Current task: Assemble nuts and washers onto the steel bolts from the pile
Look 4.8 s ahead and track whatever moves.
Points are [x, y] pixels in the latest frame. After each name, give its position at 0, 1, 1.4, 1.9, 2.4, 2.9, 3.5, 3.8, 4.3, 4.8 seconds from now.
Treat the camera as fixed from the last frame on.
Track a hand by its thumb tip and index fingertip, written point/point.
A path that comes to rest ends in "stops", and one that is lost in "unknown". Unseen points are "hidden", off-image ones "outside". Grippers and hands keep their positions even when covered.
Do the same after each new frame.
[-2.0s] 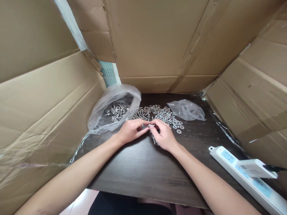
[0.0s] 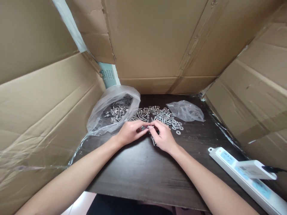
left hand: [148, 129]/[150, 125] [149, 129]/[150, 125] [148, 129]/[150, 126] [149, 129]/[150, 125] [147, 127]/[147, 123] [147, 129]/[145, 130] [147, 129]/[146, 129] [147, 128]/[145, 129] [146, 127]/[145, 129] [145, 127]/[144, 131]

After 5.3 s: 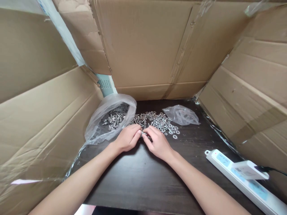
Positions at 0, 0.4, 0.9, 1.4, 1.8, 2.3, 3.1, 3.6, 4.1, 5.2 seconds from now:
steel bolt with washer and nut: [143, 133] [143, 134] [143, 132] [144, 132] [125, 120] hidden hidden hidden hidden hidden
steel bolt: hidden hidden hidden hidden [141, 137] [141, 137] hidden hidden [146, 137] [144, 131]
left hand: [141, 131]/[140, 136] [142, 130]/[139, 137] [142, 129]/[141, 136] [144, 132]/[142, 136] [127, 119]/[124, 125] [126, 118]/[126, 119] [141, 135]/[145, 133] [145, 135]/[145, 136] [148, 139]/[146, 137] [144, 134]/[146, 131]
right hand: [144, 135]/[144, 137] [144, 135]/[144, 138] [144, 134]/[142, 135] [145, 134]/[144, 138] [156, 126]/[153, 126] [158, 124]/[154, 120] [155, 128]/[151, 128] [155, 130]/[149, 128] [157, 130]/[153, 129] [156, 126]/[153, 129]

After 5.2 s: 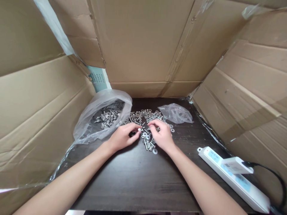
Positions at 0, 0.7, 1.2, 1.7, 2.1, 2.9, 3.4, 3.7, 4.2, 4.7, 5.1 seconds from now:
steel bolt: [140, 130] [140, 130] [141, 131] [139, 130] [140, 131] [131, 122] [133, 124] [133, 125] [134, 124] [139, 128] [139, 129]
flat steel washer: hidden [159, 120] [143, 131] [140, 130] [141, 131] hidden hidden hidden hidden hidden hidden
left hand: [140, 133]/[142, 129] [138, 131]/[139, 130] [141, 133]/[141, 132] [137, 131]/[137, 131] [139, 132]/[139, 132] [131, 123]/[132, 127] [133, 124]/[133, 123] [134, 125]/[134, 124] [134, 125]/[133, 125] [137, 129]/[137, 128] [138, 129]/[137, 129]
right hand: [153, 125]/[149, 128] [160, 121]/[157, 121] [144, 131]/[141, 129] [142, 132]/[139, 130] [143, 131]/[140, 130] [144, 134]/[143, 136] [136, 138]/[133, 132] [135, 140]/[132, 133] [134, 142]/[131, 137] [145, 127]/[139, 127] [145, 128]/[140, 127]

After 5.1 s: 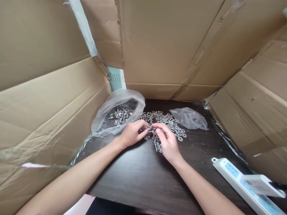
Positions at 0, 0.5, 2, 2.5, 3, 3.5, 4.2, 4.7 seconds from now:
left hand: [149, 129]/[149, 128] [150, 132]/[150, 132] [150, 132]/[150, 132] [150, 131]/[150, 131] [150, 132]/[150, 132] [152, 135]/[154, 129] [151, 133]/[152, 130] [151, 133]/[154, 128]

